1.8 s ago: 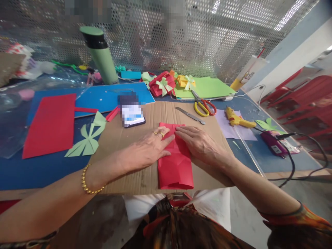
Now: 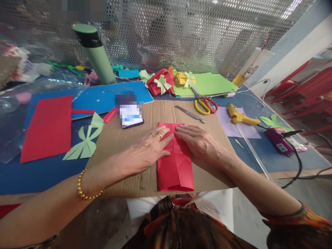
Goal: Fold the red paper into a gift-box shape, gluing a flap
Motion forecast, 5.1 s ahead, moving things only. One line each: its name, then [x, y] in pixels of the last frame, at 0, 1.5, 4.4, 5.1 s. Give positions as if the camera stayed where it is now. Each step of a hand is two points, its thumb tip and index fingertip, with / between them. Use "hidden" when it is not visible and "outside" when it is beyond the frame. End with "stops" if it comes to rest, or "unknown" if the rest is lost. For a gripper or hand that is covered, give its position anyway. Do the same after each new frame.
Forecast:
yellow hot glue gun: [239, 117] [239, 117] [243, 100] [205, 113]
right hand: [182, 142]/[170, 137] [180, 153]/[173, 134] [232, 116]/[230, 115] [196, 124]/[210, 138]

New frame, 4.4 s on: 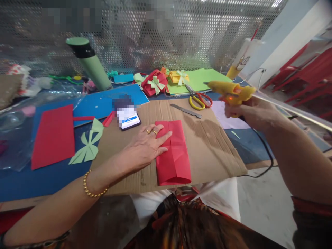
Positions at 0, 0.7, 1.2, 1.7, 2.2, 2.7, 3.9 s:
yellow hot glue gun: [232, 92] [197, 108] [193, 111] [193, 111] [194, 111] [194, 111] [200, 104]
right hand: [225, 109]/[224, 108] [191, 119]/[205, 132] [186, 121]/[202, 133] [186, 123]/[202, 136] [187, 123]/[203, 137] [185, 123]/[200, 136] [189, 114]/[200, 128]

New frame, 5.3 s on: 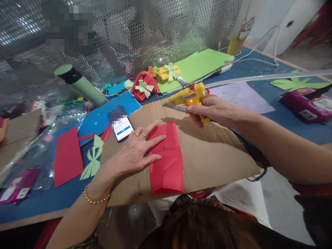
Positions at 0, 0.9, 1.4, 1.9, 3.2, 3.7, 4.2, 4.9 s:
folded red paper: [166, 158] [168, 160] [167, 160] [168, 160] [173, 160] stops
yellow hot glue gun: [189, 98] [185, 108] [185, 107] [180, 97] [171, 106] stops
left hand: [161, 155]/[165, 137] [162, 153]/[167, 137] [162, 152]/[173, 141] [153, 149]/[174, 142] [165, 153]/[175, 141] stops
right hand: [181, 109]/[196, 122] [180, 118]/[193, 128] [179, 117]/[192, 126] [179, 108]/[187, 111] [169, 113]/[189, 114] [169, 113]/[190, 111] [171, 113]/[192, 109] [173, 113]/[192, 109]

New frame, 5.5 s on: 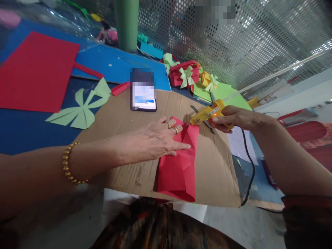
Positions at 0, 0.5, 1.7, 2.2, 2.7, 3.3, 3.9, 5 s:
left hand: [175, 150]/[188, 145] [174, 150]/[187, 144] [175, 149]/[182, 145] [170, 143]/[181, 146] [168, 143]/[182, 145] [173, 147]/[183, 144] [171, 147]/[179, 134] [171, 146]/[179, 134]

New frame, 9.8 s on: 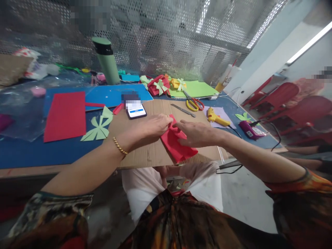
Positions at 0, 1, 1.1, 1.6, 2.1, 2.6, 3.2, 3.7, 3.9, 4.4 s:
right hand: [182, 139]/[176, 132] [180, 130]/[180, 130] [180, 130]/[180, 131] [180, 128]/[181, 132] [181, 127]/[181, 133] [179, 119]/[182, 125] [175, 128]/[175, 125] [188, 121]/[185, 128] [189, 125]/[188, 132] [189, 129]/[190, 135]

